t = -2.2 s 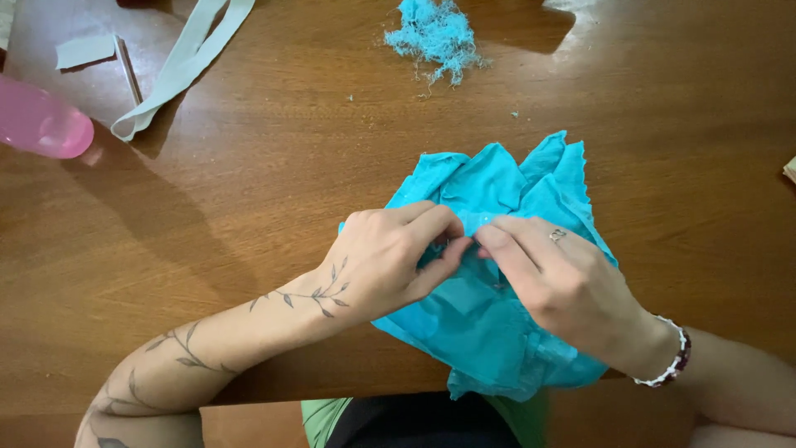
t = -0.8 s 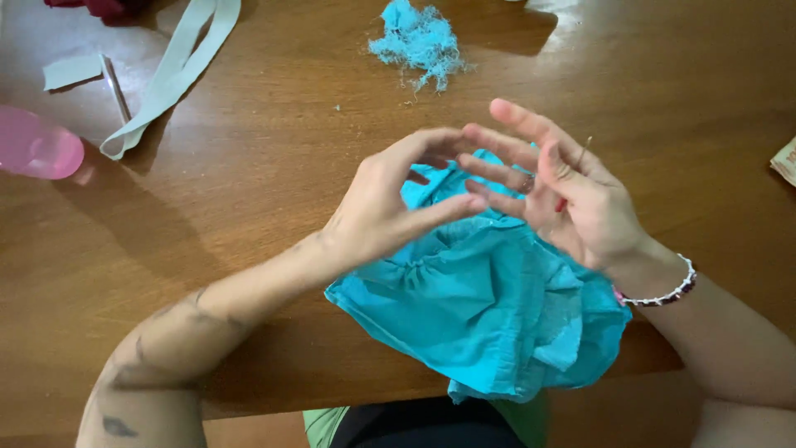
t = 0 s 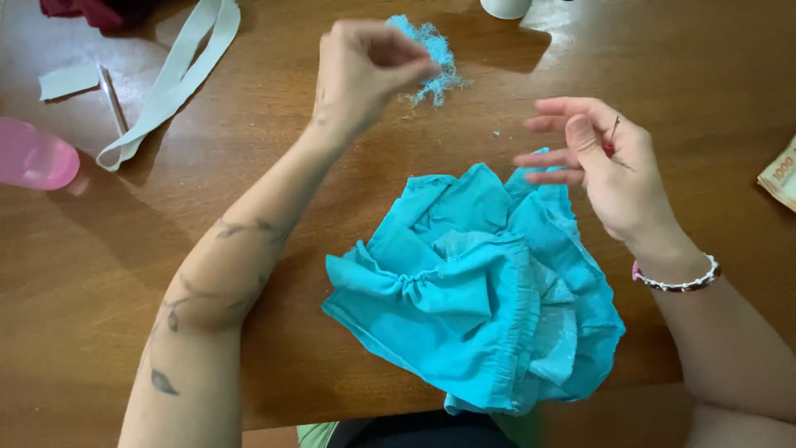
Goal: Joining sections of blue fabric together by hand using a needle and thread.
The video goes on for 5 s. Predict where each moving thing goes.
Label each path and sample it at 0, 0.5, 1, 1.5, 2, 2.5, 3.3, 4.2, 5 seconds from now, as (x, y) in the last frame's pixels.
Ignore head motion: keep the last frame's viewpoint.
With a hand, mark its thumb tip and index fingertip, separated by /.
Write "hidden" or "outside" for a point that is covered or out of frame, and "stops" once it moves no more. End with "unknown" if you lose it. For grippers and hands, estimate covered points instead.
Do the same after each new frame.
blue fabric garment: (479, 286) (479, 286) (479, 286) (459, 305) (460, 300) (471, 291) (456, 300) (468, 307) (484, 291)
red-handled seam ripper: (609, 146) (604, 143) (571, 190) (562, 196) (554, 202) (547, 208) (541, 219) (518, 230) (568, 172)
left hand: (440, 70)/(428, 65) (413, 23)/(421, 19) (441, 175)/(432, 176) (385, 288)/(387, 283) (349, 260)/(320, 251) (346, 222)/(308, 227) (391, 267)/(383, 275) (451, 276)/(403, 254) (463, 277)/(430, 240)
right hand: (572, 117)/(539, 110) (569, 112)/(544, 128) (506, 180)/(509, 178) (434, 283)/(435, 271) (500, 240)/(493, 235) (520, 227)/(520, 222) (491, 237)/(498, 237) (454, 243)/(453, 231) (502, 189)/(510, 190)

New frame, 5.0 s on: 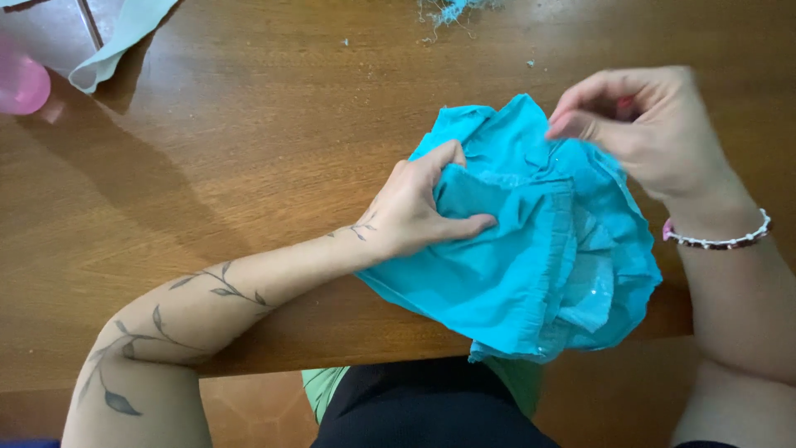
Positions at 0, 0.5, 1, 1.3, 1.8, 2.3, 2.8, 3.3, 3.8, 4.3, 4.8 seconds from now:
blue fabric garment: (522, 236) (516, 238) (513, 246) (513, 250) (503, 249) (484, 255) stops
red-handled seam ripper: (626, 106) (579, 152) (538, 192) (554, 177) (695, 63) (637, 113) (630, 99) (516, 126) (548, 122) (503, 156) (538, 156)
long tangled blue thread: hidden hidden hidden hidden (608, 71) (532, 126) (513, 33) outside (474, 41) (473, 80) (427, 117)
left hand: (492, 225)/(457, 183) (485, 227)/(454, 187) (484, 235)/(464, 202) (483, 246)/(465, 208) (476, 253)/(455, 210) (500, 110)/(548, 99) outside/(482, 18) outside (476, 116)/(412, 116) (489, 20)/(481, 82) (482, 27)/(441, 79)
right hand: (544, 127)/(552, 128) (581, 77)/(582, 89) (477, 213)/(484, 202) (501, 199)/(505, 199) (636, 33)/(637, 49) (561, 97)/(558, 96) (565, 83)/(563, 91) (464, 119)/(467, 144) (481, 145)/(478, 99) (439, 182)/(450, 147) (482, 185)/(493, 178)

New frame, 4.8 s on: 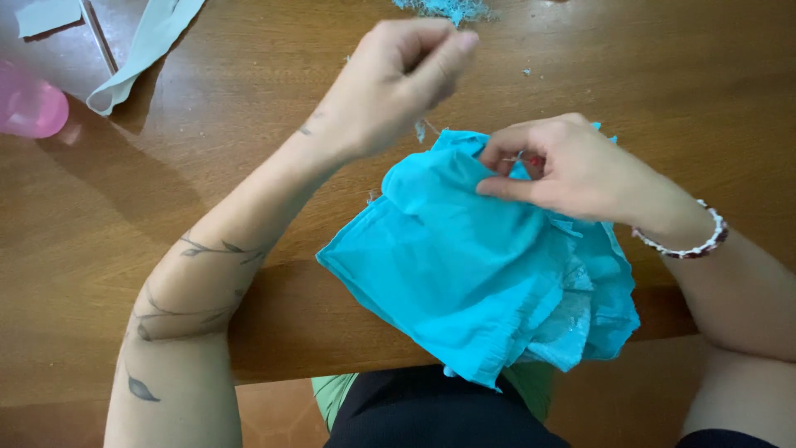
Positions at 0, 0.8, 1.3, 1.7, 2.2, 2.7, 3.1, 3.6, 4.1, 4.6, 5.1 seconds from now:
blue fabric garment: (483, 259) (489, 257) (491, 252) (490, 250) (489, 251) (490, 270) (492, 276) (499, 274) (494, 272) stops
red-handled seam ripper: (532, 161) (524, 161) (534, 164) (533, 163) (538, 162) (543, 188) (520, 212) (527, 206) (523, 201) stops
long tangled blue thread: (422, 127) (444, 117) (455, 111) (420, 90) (446, 16) (432, 43) stops
left hand: (470, 41)/(434, 91) (501, 144)/(480, 145) (485, 108)/(434, 114) (425, 4)/(399, 49) (448, 28)/(444, 17) (437, 32)/(401, 25) (523, 44)/(549, 88) (527, 29)/(531, 49) (394, 146)/(402, 180) (403, 38)/(433, 72) (358, 79)/(345, 124)
right hand: (479, 190)/(490, 182) (482, 163)/(485, 150) (506, 160)/(518, 176) (495, 164)/(483, 169) (492, 168)/(481, 169) (494, 203)/(486, 196) (476, 231)/(469, 224) (484, 227)/(478, 219) (482, 223)/(474, 219) (486, 214)/(476, 212) (481, 216)/(470, 214)

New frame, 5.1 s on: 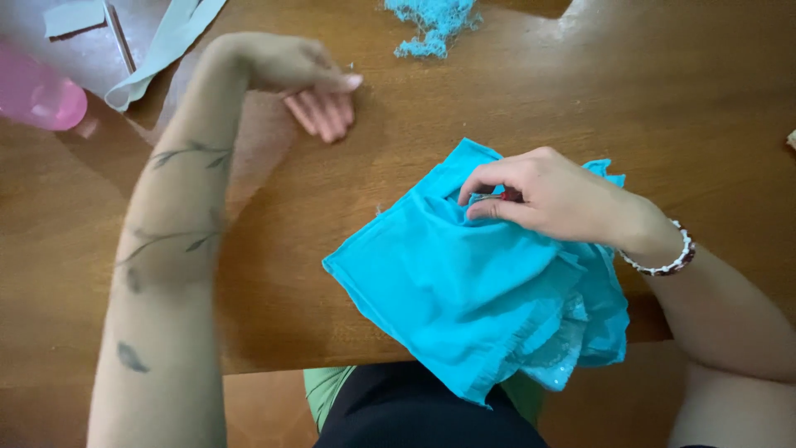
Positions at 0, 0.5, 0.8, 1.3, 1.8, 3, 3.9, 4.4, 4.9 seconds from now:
blue fabric garment: (480, 268) (486, 270) (484, 266) (480, 265) (476, 257) (487, 245) stops
red-handled seam ripper: (509, 195) (512, 177) (533, 151) (523, 160) (517, 182) (541, 164) (526, 165) (511, 189) (538, 156)
left hand: (360, 82)/(347, 124) (463, 39)/(469, 65) (457, 162)/(478, 141) (451, 164)/(458, 127) (432, 109)/(401, 133) (453, 179)/(464, 161) (442, 120)/(451, 134) (401, 67)/(414, 95) (449, 126)/(463, 119)
right hand: (471, 213)/(462, 211) (469, 195)/(456, 175) (466, 163)/(483, 142) (467, 177)/(474, 166) (469, 187)/(503, 205) (486, 177)/(478, 137) (480, 179)/(486, 182) (468, 207)/(500, 210) (490, 170)/(501, 175)

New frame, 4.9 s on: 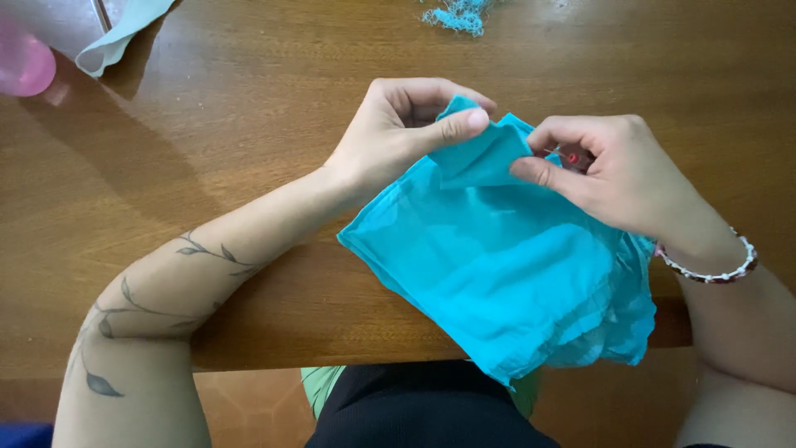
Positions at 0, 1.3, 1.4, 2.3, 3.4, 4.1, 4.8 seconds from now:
blue fabric garment: (506, 246) (501, 260) (494, 264) (498, 257) (481, 223) (474, 205) (472, 206)
red-handled seam ripper: (570, 158) (501, 216) (492, 229) (574, 223) hidden (494, 179) (497, 177)
left hand: (482, 125)/(494, 114) (421, 58)/(425, 82) (417, 50)/(416, 78) (462, 102)/(461, 124) (454, 201)/(467, 177) (448, 184)/(461, 174) (448, 183)/(462, 172)
right hand: (515, 171)/(525, 175) (466, 208)/(515, 225) (459, 220)/(509, 234) (547, 287)/(553, 190) (521, 157)/(500, 129) (491, 159)/(480, 177) (491, 153)/(478, 177)

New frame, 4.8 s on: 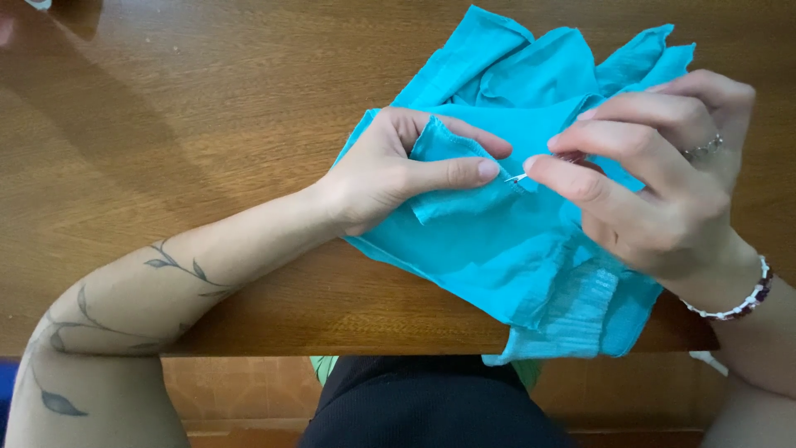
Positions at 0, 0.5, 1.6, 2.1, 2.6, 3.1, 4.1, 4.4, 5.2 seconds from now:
blue fabric garment: (516, 199) (514, 201) (520, 208) (526, 210) (526, 218) (519, 222) (518, 204) (525, 205) (517, 212)
red-handled seam ripper: (553, 164) hidden (609, 170) (663, 200) outside outside (600, 165) (705, 106) (601, 185)
left hand: (489, 170)/(504, 154) (495, 181)/(504, 168) (498, 186)/(503, 169) (479, 145)/(487, 138) (483, 158)/(496, 184) (480, 152)/(458, 188) (501, 218)/(489, 167) (502, 217)/(473, 184) (504, 210)/(473, 203)
right hand: (549, 134)/(527, 163) (547, 159)/(540, 176) (533, 197)/(543, 197) (579, 196)/(580, 208) outside outside (518, 182)/(520, 185) (623, 88)/(620, 115) (511, 196)/(517, 185)

